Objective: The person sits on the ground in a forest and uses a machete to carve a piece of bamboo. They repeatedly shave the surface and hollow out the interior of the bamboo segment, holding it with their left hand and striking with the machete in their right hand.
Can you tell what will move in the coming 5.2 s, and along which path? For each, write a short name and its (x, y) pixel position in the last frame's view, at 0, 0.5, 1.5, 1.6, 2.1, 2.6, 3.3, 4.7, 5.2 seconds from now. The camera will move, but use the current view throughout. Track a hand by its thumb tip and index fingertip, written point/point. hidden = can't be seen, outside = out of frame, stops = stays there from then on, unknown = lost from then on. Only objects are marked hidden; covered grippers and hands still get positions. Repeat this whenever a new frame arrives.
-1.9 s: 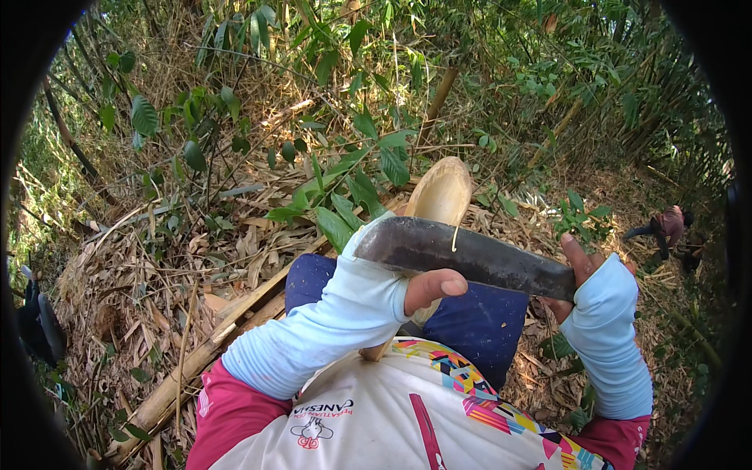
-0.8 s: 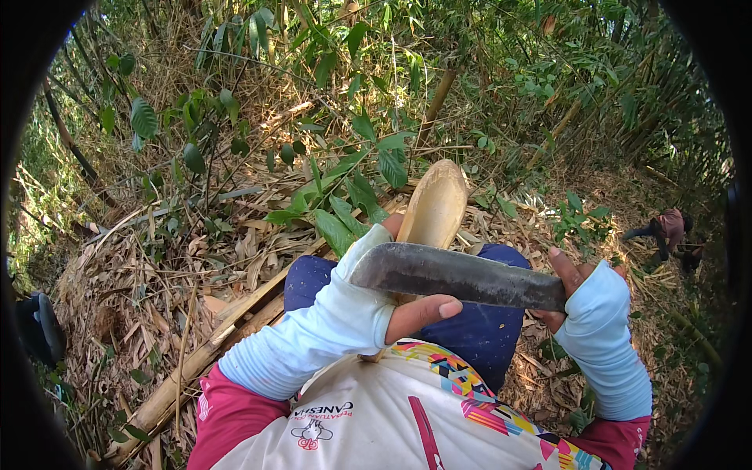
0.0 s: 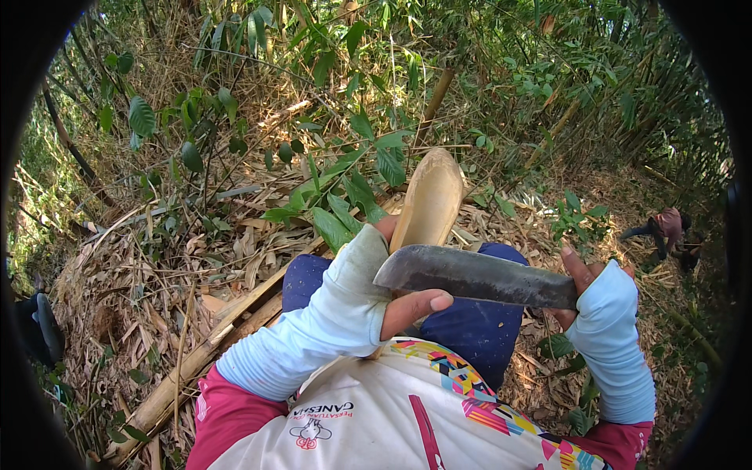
machete with wooden handle: (505, 282) (508, 270) (515, 274) (511, 284) (542, 249) (532, 249) (508, 216) (488, 258) (494, 252)
carved bamboo scoop: (417, 239) (416, 235) (423, 239) (422, 239) (384, 236) (379, 244) (342, 206) (331, 206) (326, 226)
left hand: (445, 305)/(420, 225) (456, 289)/(433, 230) (461, 292)/(437, 238) (455, 305)/(426, 229) (403, 239)/(399, 203) (325, 214)/(398, 212) (332, 205)/(325, 204) (399, 279)/(322, 170) (387, 280)/(315, 175)
right hand: (557, 313)/(569, 248) (564, 307)/(577, 245) (556, 320)/(575, 259) (551, 321)/(568, 262) (551, 298)/(554, 269) (524, 307)/(529, 274) (486, 281)/(503, 234) (535, 317)/(529, 268) (533, 311)/(532, 262)

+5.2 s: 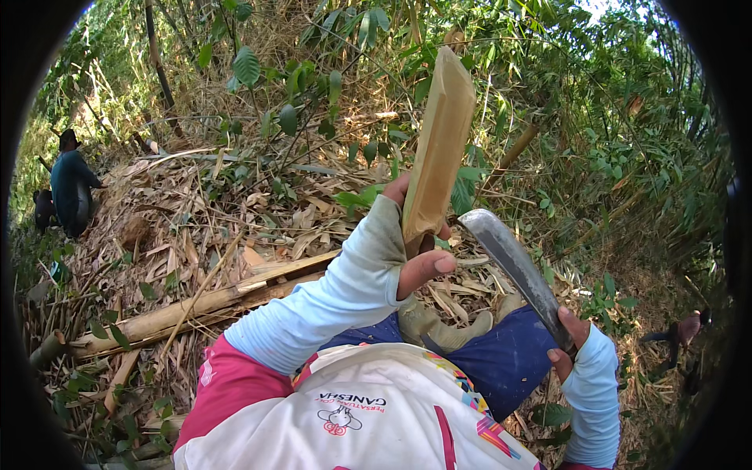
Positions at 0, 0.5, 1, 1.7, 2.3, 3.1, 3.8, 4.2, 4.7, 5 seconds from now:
machete with wooden handle: (536, 291) (544, 273) (540, 304) (520, 302) (517, 259) (580, 223) (588, 200) (593, 185) (567, 185) (547, 182)
carved bamboo scoop: (424, 211) (417, 232) (424, 241) (402, 214) (383, 210) (441, 232) (487, 252) (476, 246) (453, 237) (458, 251)
left hand: (459, 270)/(425, 170) (417, 240)/(431, 206) (390, 225)/(439, 227) (375, 221)/(408, 201) (352, 215)/(392, 192) (355, 199)/(358, 197) (399, 299)/(413, 298) (442, 270)/(432, 249) (440, 235)/(424, 227) (445, 246)/(436, 245)
right hand: (551, 355)/(565, 308) (517, 334)/(541, 287) (497, 351)/(524, 313) (469, 369)/(481, 346) (472, 306)/(481, 299) (537, 260)/(551, 244) (567, 207)/(564, 202) (554, 200)/(563, 194) (510, 222)/(530, 211) (502, 224)/(521, 212)

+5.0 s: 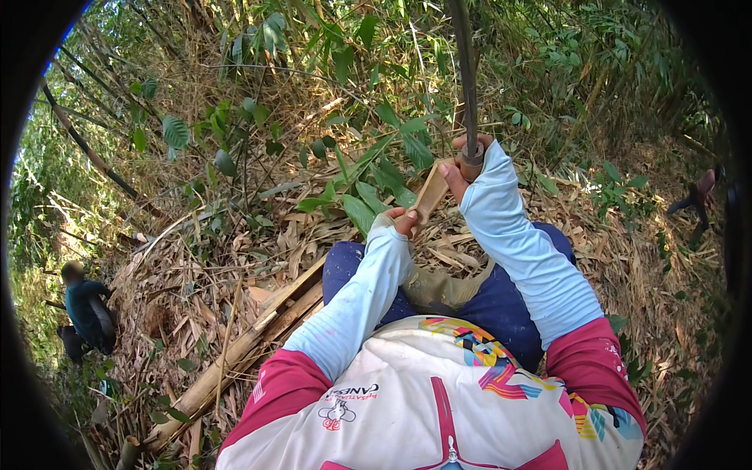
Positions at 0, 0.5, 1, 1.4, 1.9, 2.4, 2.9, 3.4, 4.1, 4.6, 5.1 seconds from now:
machete with wooden handle: (470, 100) (526, 92) (495, 103) (444, 123) (425, 127) (481, 112) (488, 121) (484, 118) (397, 168) (408, 148) (419, 152)
carved bamboo scoop: (421, 209) (444, 215) (397, 216) (307, 209) (275, 219) (340, 204) (417, 262) (355, 211) (289, 196) (279, 192) (284, 199)
left hand: (412, 209)/(406, 210) (397, 224)/(417, 229) (388, 194)/(409, 188) (257, 189)/(288, 168) (212, 229)/(238, 201) (229, 248)/(298, 188) (386, 281)/(414, 259) (358, 222)/(358, 206) (292, 204)/(290, 181) (258, 205)/(279, 178) (255, 221)/(258, 173)
right hand: (442, 165)/(458, 144) (494, 125)/(500, 113) (465, 141)/(472, 123) (432, 194)/(440, 158) (400, 214)/(415, 179) (447, 170)/(454, 142) (466, 175)/(469, 133) (459, 183)/(470, 144) (436, 241)/(431, 192) (435, 245)/(431, 194) (417, 235)/(423, 195)

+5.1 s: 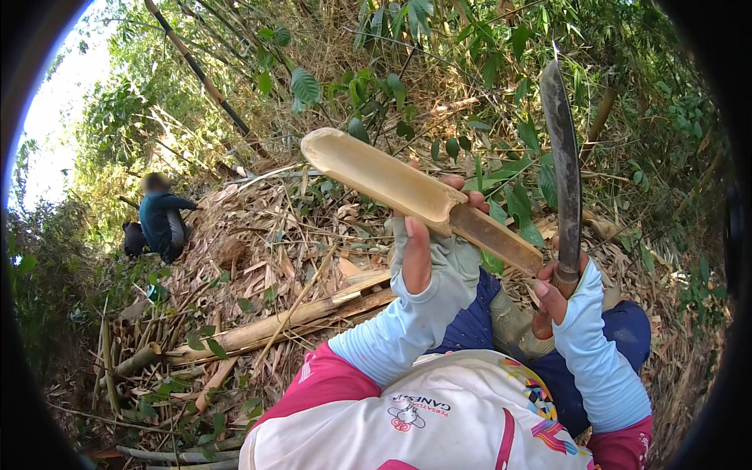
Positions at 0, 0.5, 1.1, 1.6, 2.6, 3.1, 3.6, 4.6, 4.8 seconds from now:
machete with wooden handle: (569, 200) (582, 210) (565, 207) (549, 252) (521, 275) (515, 273) (520, 273) (502, 269) (515, 272)
carved bamboo scoop: (429, 202) (443, 209) (431, 192) (401, 178) (395, 186) (395, 194) (410, 195) stops
left hand: (401, 222)/(412, 166) (422, 237)/(426, 174) (392, 214)/(441, 167) (459, 224)/(398, 146) (436, 214)/(388, 164) (432, 224)/(389, 165) (448, 222)/(414, 179) (445, 209)/(422, 187) (454, 229)/(412, 178)
right hand: (539, 284)/(556, 243) (555, 260)/(568, 231) (546, 279)/(558, 241) (573, 340)/(574, 295) (561, 369)/(548, 323) (559, 371)/(544, 325) (564, 365)/(550, 323) (529, 354)/(525, 310) (549, 361)/(541, 317)

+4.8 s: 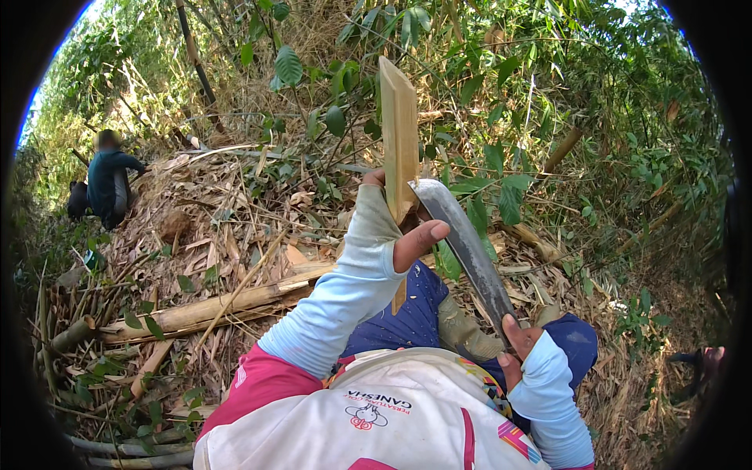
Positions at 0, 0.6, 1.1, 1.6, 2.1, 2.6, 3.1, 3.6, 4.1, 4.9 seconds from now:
machete with wooden handle: (482, 274) (491, 285) (487, 286) (480, 285) (473, 284) (468, 277) (478, 286) (493, 299) (506, 304) (517, 310)
carved bamboo scoop: (401, 188) (406, 188) (403, 190) (399, 194) (401, 198) (400, 208) (402, 203) (421, 210) (435, 227) (450, 242)
left hand: (446, 223)/(402, 170) (452, 242)/(396, 162) (445, 240)/(399, 171) (439, 224)/(403, 182) (435, 217)/(408, 195) (431, 209)/(413, 202) (440, 239)/(403, 186) (431, 284)/(419, 188) (443, 298)/(438, 208) (448, 305)/(448, 232)
right hand: (508, 358)/(506, 316) (519, 374)/(519, 332) (516, 378)/(517, 334) (512, 376)/(509, 332) (502, 371)/(501, 328) (493, 358)/(492, 317) (508, 368)/(505, 326) (535, 372)/(529, 335) (559, 373)/(548, 335) (577, 366)/(563, 331)

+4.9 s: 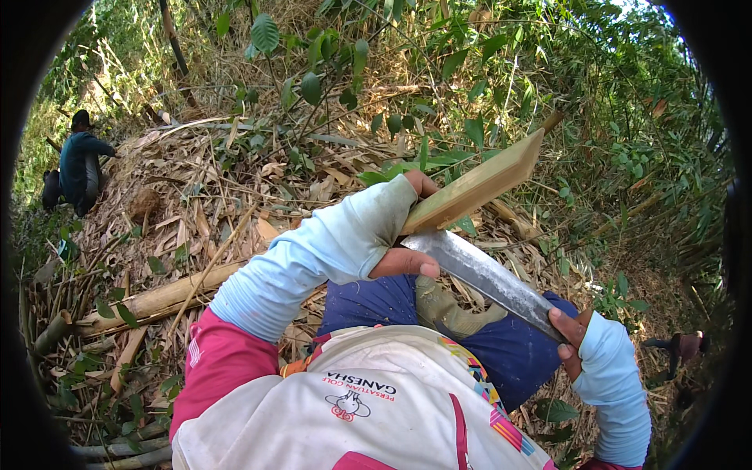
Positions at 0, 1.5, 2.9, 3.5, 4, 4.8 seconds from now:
machete with wooden handle: (503, 287) (502, 277) (526, 257) (505, 292) (489, 297) (504, 305)
carved bamboo scoop: (435, 213) (428, 203) (413, 201) (431, 204) (446, 217) (455, 230)
left hand: (433, 281)/(432, 202) (445, 249)/(414, 210) (428, 214)/(422, 176) (448, 266)/(430, 179) (457, 316)/(438, 191) (458, 322)/(453, 231)
right hand: (565, 347)/(552, 311) (546, 329)/(538, 295) (520, 345)/(541, 296) (539, 358)/(543, 318) (545, 359)/(544, 322) (553, 353)/(556, 325)

